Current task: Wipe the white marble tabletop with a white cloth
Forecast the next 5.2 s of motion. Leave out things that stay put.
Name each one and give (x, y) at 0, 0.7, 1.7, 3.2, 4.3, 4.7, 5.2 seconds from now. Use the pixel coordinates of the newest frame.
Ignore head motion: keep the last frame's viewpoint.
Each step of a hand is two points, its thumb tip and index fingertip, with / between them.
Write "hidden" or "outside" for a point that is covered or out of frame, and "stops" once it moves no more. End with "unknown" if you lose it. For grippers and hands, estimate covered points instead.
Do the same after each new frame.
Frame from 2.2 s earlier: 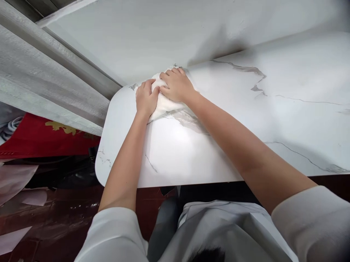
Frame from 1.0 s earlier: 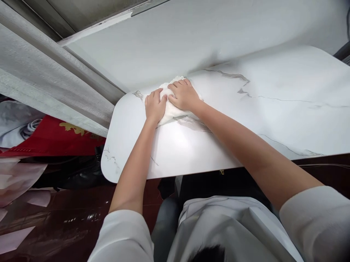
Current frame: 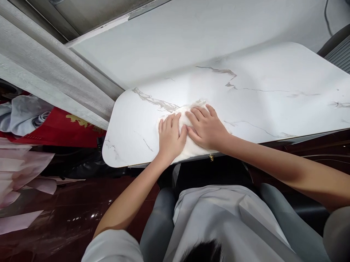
white cloth: (189, 133) (182, 101) (178, 80) (206, 130) (203, 88) (201, 78) (200, 74)
left hand: (183, 126)/(184, 115) (177, 94)/(179, 88) (173, 72)/(174, 70) (202, 122)/(201, 111) (198, 81)/(199, 76) (198, 71)/(201, 66) (200, 64)/(200, 60)
right hand: (188, 127)/(185, 116) (181, 92)/(181, 90) (177, 71)/(178, 70) (209, 122)/(205, 111) (201, 79)/(200, 76) (196, 66)/(197, 68) (195, 60)/(200, 63)

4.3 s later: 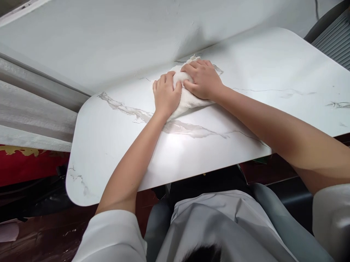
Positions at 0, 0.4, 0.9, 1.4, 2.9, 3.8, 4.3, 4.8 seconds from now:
white cloth: (186, 90) (183, 77) (181, 72) (185, 78) (211, 107) (202, 73) (202, 69) (202, 63)
left hand: (179, 82)/(180, 74) (178, 69)/(181, 61) (179, 60)/(178, 53) (176, 71)/(177, 64) (203, 98)/(204, 88) (196, 64)/(195, 58) (196, 57)/(198, 53) (204, 51)/(199, 44)
right hand: (182, 80)/(180, 75) (174, 63)/(176, 64) (172, 55)/(180, 57) (175, 65)/(178, 66) (210, 96)/(206, 88) (203, 62)/(200, 58) (203, 55)/(202, 51) (201, 51)/(201, 49)

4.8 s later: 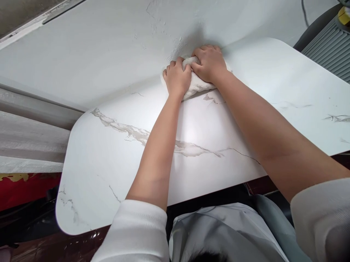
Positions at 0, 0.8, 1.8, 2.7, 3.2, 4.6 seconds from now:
white cloth: (194, 75) (205, 92) (236, 123) (225, 91) (225, 74) (231, 60)
left hand: (194, 65)/(189, 58) (195, 86)/(196, 77) (229, 115)/(226, 101) (218, 83)/(219, 73) (219, 67)/(220, 59) (222, 52)/(220, 41)
right hand: (192, 64)/(192, 61) (204, 81)/(200, 77) (241, 113)/(230, 102) (225, 77)/(222, 74) (229, 64)/(225, 59) (233, 47)/(231, 39)

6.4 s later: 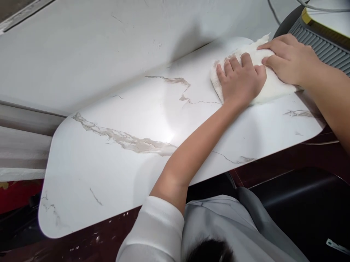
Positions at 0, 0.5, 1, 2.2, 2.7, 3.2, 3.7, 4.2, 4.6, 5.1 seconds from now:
white cloth: (257, 74) (282, 102) (291, 122) (213, 76) (200, 67) (198, 69) (207, 96) (213, 134) (201, 152) (181, 121)
left hand: (252, 68)/(244, 58) (279, 97)/(281, 82) (291, 117)/(286, 101) (209, 68)/(212, 58) (194, 55)/(196, 51) (194, 60)/(195, 49) (200, 88)/(198, 76) (210, 129)/(208, 112) (199, 147)/(198, 128) (172, 113)/(177, 103)
right hand: (264, 59)/(257, 49) (295, 89)/(287, 73) unknown

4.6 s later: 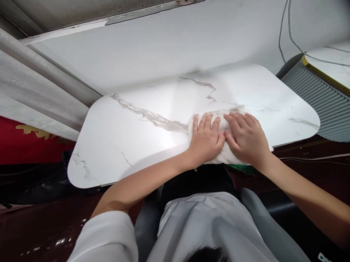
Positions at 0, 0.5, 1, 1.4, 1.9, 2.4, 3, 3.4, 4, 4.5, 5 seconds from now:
white cloth: (221, 137) (205, 113) (195, 91) (192, 86) (191, 84) (195, 102) (205, 149) (194, 143) (171, 106) (167, 93) (166, 87)
left hand: (221, 131)/(220, 119) (201, 105)/(205, 99) (191, 83)/(194, 81) (188, 77)/(191, 76) (186, 76)/(189, 74) (188, 96)/(191, 91) (200, 145)/(199, 130) (189, 135)/(192, 124) (166, 99)/(170, 94) (161, 85)/(164, 82) (160, 81)/(165, 77)
right hand: (226, 131)/(222, 116) (208, 105)/(203, 97) (195, 82)/(194, 81) (193, 78)/(192, 76) (187, 74)/(189, 74) (194, 94)/(193, 89) (204, 145)/(202, 128) (195, 135)/(190, 121) (170, 98)/(169, 94) (161, 81)/(166, 82) (159, 74)/(165, 78)

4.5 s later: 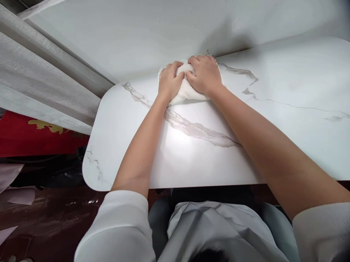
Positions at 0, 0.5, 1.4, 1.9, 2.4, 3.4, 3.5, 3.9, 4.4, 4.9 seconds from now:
white cloth: (188, 82) (187, 75) (186, 133) (183, 166) (175, 158) (150, 93) (148, 90) (147, 86) (146, 86) (142, 105)
left hand: (182, 72)/(185, 67) (180, 67)/(186, 61) (178, 124)/(182, 112) (175, 159)/(178, 142) (170, 154)/(168, 136) (135, 78)/(144, 78) (135, 75)/(143, 76) (133, 75)/(140, 72) (133, 73)/(138, 71) (133, 97)/(135, 90)
right hand: (182, 66)/(188, 67) (179, 57)/(186, 62) (185, 126)/(186, 110) (181, 164)/(180, 140) (175, 153)/(169, 133) (150, 81)/(152, 79) (148, 78)/(151, 77) (145, 72)/(149, 72) (140, 72)/(146, 70) (135, 97)/(143, 91)

